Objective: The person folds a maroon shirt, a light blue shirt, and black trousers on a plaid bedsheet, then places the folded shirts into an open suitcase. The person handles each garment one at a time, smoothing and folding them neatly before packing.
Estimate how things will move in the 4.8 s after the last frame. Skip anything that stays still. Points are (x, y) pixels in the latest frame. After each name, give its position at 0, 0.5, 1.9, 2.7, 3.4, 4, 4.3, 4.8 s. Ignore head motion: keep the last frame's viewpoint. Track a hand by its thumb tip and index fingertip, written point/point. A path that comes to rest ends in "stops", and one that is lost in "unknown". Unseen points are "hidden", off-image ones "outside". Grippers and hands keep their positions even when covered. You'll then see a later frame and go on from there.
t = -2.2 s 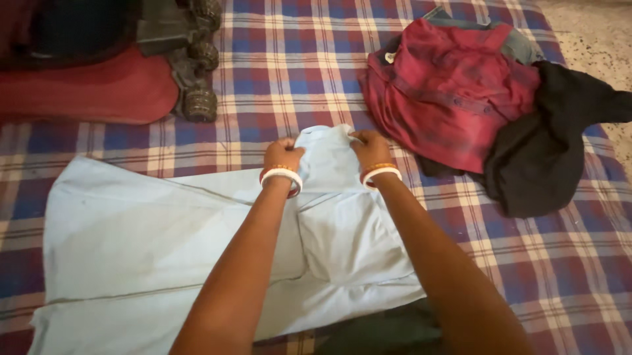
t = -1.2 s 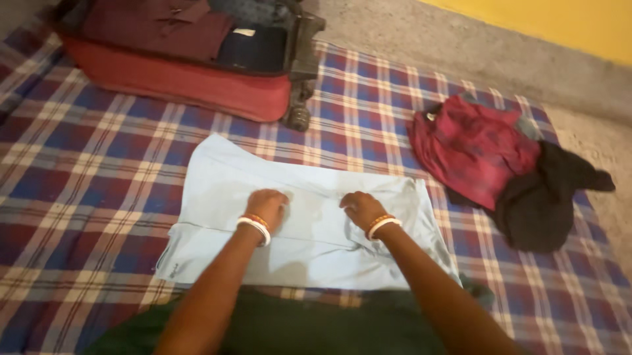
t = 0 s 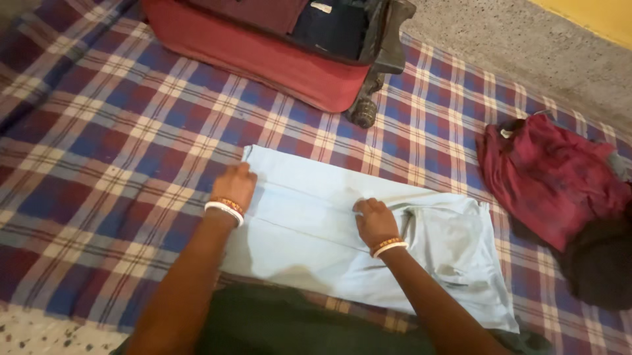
light blue t-shirt: (346, 235) (349, 234) (348, 231) (342, 231) (358, 240) (350, 235) (352, 235) (361, 235)
left hand: (247, 183)/(251, 180) (277, 181)/(268, 158) (402, 247)/(409, 245) (391, 248)/(396, 234) (254, 158)/(258, 148) (240, 160)/(234, 154) (227, 201)/(215, 203) (231, 220)/(224, 216)
right hand: (358, 216)/(356, 210) (373, 221)/(384, 200) (462, 268)/(458, 263) (426, 244)/(435, 232) (374, 194)/(374, 184) (350, 189)/(354, 175) (300, 183)/(295, 171) (254, 179)/(238, 169)

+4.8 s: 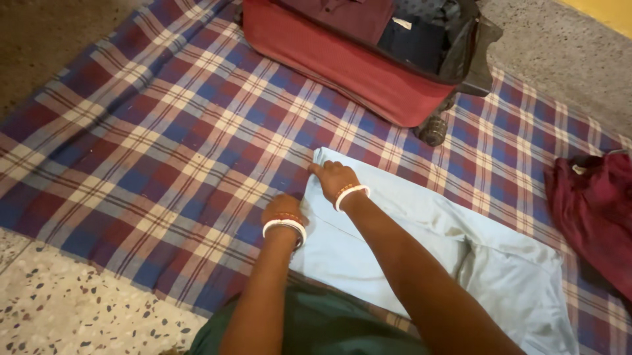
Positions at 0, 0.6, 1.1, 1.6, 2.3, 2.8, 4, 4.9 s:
light blue t-shirt: (430, 251) (462, 268) (474, 273) (468, 269) (472, 268) (469, 270) (505, 287) (492, 275)
left hand: (301, 218)/(293, 213) (368, 214)/(362, 204) (387, 246)/(381, 220) (391, 268)/(379, 228) (392, 240)/(380, 207) (390, 224)/(382, 197) (504, 284)/(495, 266) (536, 260)/(540, 259)
right hand: (328, 181)/(313, 169) (384, 186)/(380, 173) (428, 244)/(436, 226) (413, 261)/(423, 264) (426, 207)/(438, 203) (430, 200)/(438, 192) (486, 218)/(487, 207) (530, 312)/(536, 314)

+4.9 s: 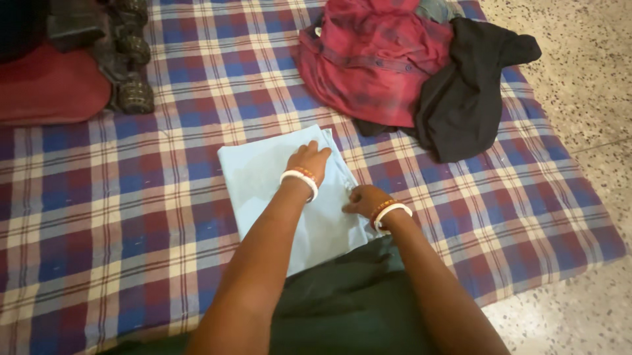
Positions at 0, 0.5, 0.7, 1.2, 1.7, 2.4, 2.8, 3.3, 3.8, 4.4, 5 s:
light blue t-shirt: (296, 202) (308, 199) (308, 200) (293, 193) (282, 191) (288, 198) (230, 202) (145, 269) (176, 303) (170, 260) (172, 251)
left hand: (319, 162)/(326, 156) (333, 142)/(335, 140) (335, 149)/(339, 143) (356, 201)/(350, 194) (313, 196)/(308, 185) (283, 184)/(285, 172) (182, 173)/(181, 154) (23, 249)/(22, 222) (85, 268)/(87, 241) (86, 207)/(84, 198) (135, 255)/(95, 231)
right hand: (345, 210)/(355, 206) (361, 214)/(370, 202) (369, 213)/(378, 208) (360, 203)/(366, 202) (335, 194)/(329, 189) (338, 153)/(331, 144) (310, 129)/(305, 111) (246, 190)/(247, 164) (217, 230)/(226, 216) (180, 175)/(185, 158) (197, 206)/(205, 180)

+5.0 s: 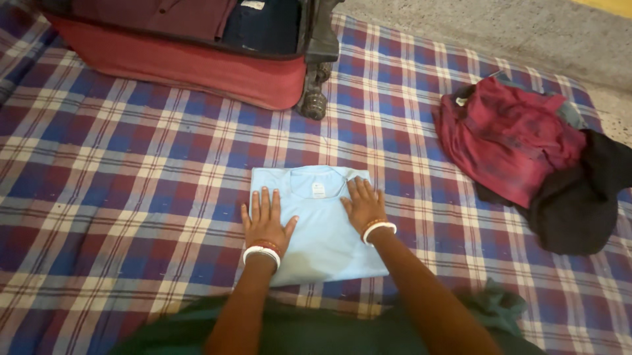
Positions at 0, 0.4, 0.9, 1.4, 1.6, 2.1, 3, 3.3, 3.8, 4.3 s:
light blue t-shirt: (316, 225) (316, 227) (319, 231) (315, 224) (316, 222) (317, 224) (315, 221) (316, 218) (294, 120) (244, 30)
left hand: (296, 217)/(274, 190) (297, 216)/(276, 190) (283, 195)/(265, 173) (291, 233)/(275, 209) (294, 256)/(273, 229) (271, 235)/(251, 227) (265, 221)/(260, 216) (257, 197)/(259, 194) (217, 77)/(219, 77) outside
right hand: (344, 198)/(351, 180) (343, 173)/(351, 166) (349, 173)/(347, 168) (372, 241)/(382, 247) (379, 258)/(385, 261) (377, 236)/(385, 237) (362, 214)/(366, 207) (363, 202)/(362, 191) (362, 90)/(354, 85) outside

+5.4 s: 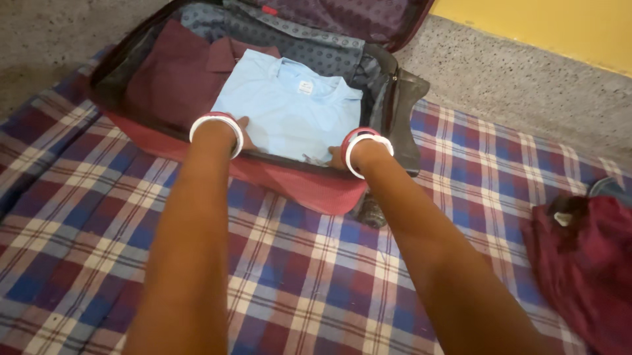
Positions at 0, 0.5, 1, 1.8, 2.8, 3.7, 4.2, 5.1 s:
light blue t-shirt: (291, 110) (298, 113) (303, 105) stops
black trousers: outside outside outside outside outside outside (614, 345) (527, 318)
left hand: (256, 151)/(247, 125) (296, 129)/(279, 94) (378, 171)/(363, 123) outside/(588, 344) outside outside (558, 305)/(520, 294) (529, 278)/(488, 251)
right hand: (341, 165)/(335, 155) (334, 142)/(340, 111) (435, 191)/(442, 149) outside outside outside outside outside

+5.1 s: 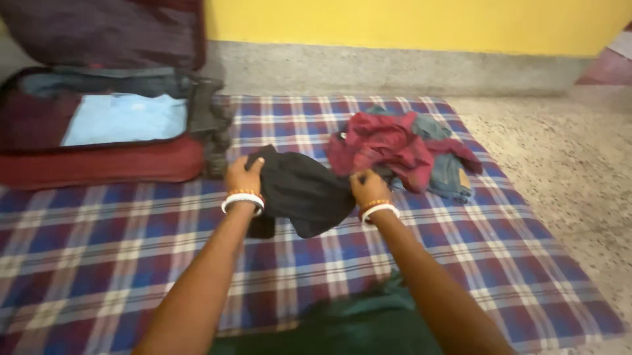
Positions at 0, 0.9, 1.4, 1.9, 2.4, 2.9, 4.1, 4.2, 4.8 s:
black trousers: (301, 192) (161, 257) (171, 253) (156, 275) (156, 275) (156, 275) (185, 254) (174, 254) (164, 267)
red checked shirt: (390, 148) (390, 148) (360, 174) (352, 179) (354, 186) (426, 108) (369, 164) stops
left hand: (260, 159)/(244, 156) (144, 212)/(144, 213) (231, 243)/(223, 220) (293, 222)/(281, 203) (308, 212)/(301, 207) (407, 95)/(402, 75) (119, 252)/(99, 246) (108, 262)/(82, 263) (96, 256)/(101, 253)
right hand: (352, 175)/(356, 177) (191, 253)/(207, 239) (281, 243)/(286, 235) (341, 217)/(360, 198) (354, 210)/(361, 209) (473, 85)/(480, 83) (200, 261)/(209, 225) (182, 274)/(184, 231) (128, 247)/(136, 230)

